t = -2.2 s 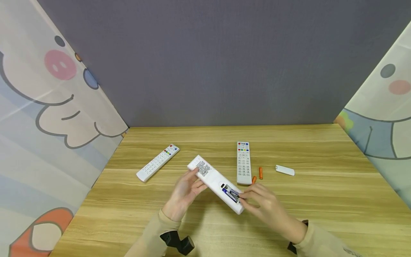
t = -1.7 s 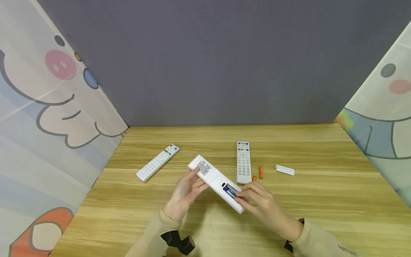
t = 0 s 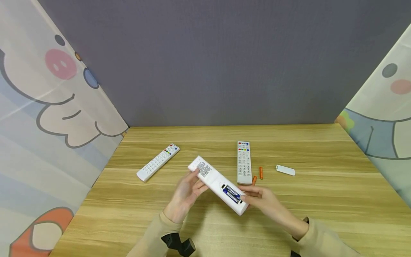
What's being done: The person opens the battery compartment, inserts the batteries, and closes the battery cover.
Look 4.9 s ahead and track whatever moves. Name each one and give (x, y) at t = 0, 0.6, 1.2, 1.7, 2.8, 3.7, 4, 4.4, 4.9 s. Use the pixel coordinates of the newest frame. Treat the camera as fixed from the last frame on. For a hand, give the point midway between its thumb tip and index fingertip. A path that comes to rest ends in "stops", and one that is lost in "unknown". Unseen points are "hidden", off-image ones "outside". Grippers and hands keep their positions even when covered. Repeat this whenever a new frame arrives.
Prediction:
blue battery: (234, 192) (235, 194) (235, 194) (234, 195) (229, 196) stops
right hand: (241, 196) (241, 199) (241, 198) (248, 197) (275, 178) (281, 169) stops

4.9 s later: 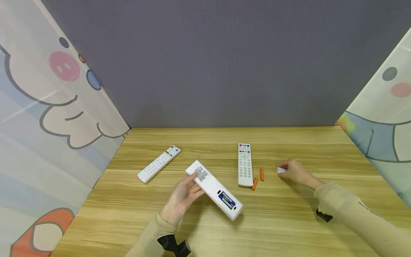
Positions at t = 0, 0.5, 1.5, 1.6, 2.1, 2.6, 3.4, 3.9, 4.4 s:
white battery cover: (283, 171) (280, 170) (265, 175) (263, 175) (254, 182) (247, 186) (240, 186) (238, 187) (236, 190)
right hand: (281, 173) (279, 172) (264, 175) (262, 176) (253, 179) (246, 184) (238, 190) (236, 192) (233, 195)

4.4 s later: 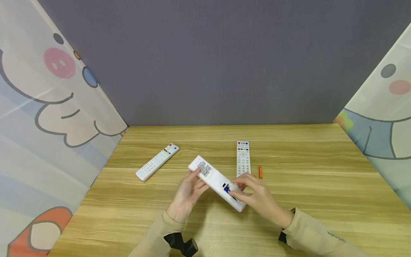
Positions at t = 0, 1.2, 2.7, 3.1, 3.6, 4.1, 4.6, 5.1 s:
right hand: (232, 193) (226, 201) (229, 201) (229, 202) (229, 199) (228, 200) (227, 201) (225, 202)

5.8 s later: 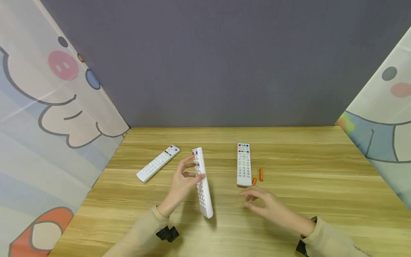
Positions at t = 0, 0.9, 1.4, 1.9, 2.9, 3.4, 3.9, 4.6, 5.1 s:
white remote with QR code: (203, 183) (180, 178) (173, 174) stops
left hand: (198, 168) (184, 166) (180, 163) (180, 163) (181, 164) (181, 164) (185, 159) (209, 157) (229, 159)
right hand: (243, 204) (271, 198) (278, 196) (282, 194) stops

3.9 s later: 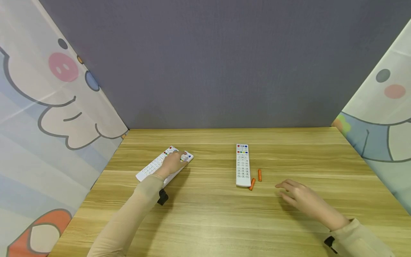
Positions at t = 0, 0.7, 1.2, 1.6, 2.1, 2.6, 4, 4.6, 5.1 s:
white remote with printed label: (243, 166) (243, 166) (243, 166) (243, 166) (243, 166) (244, 165) (238, 164) (243, 160) (240, 157)
left hand: (185, 160) (208, 157) (228, 159) (240, 161) (248, 163) (252, 166) (244, 162) (243, 158) (236, 156)
right hand: (281, 195) (281, 195) (281, 194) (280, 195) (278, 194) (279, 194) (275, 195) (272, 196) (267, 195)

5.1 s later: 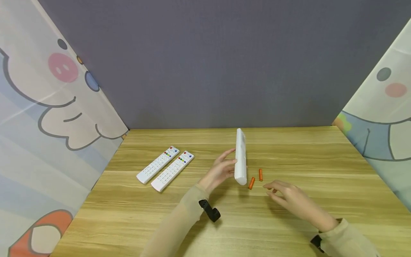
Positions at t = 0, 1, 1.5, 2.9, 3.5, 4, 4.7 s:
white remote with printed label: (241, 157) (235, 159) (235, 159) (232, 168) (229, 170) (228, 173) (226, 176)
left hand: (236, 156) (232, 162) (234, 165) (218, 158) (213, 160) (211, 161) (209, 164)
right hand: (268, 194) (254, 183) (250, 182) (249, 189) (248, 193) (248, 195) (244, 198)

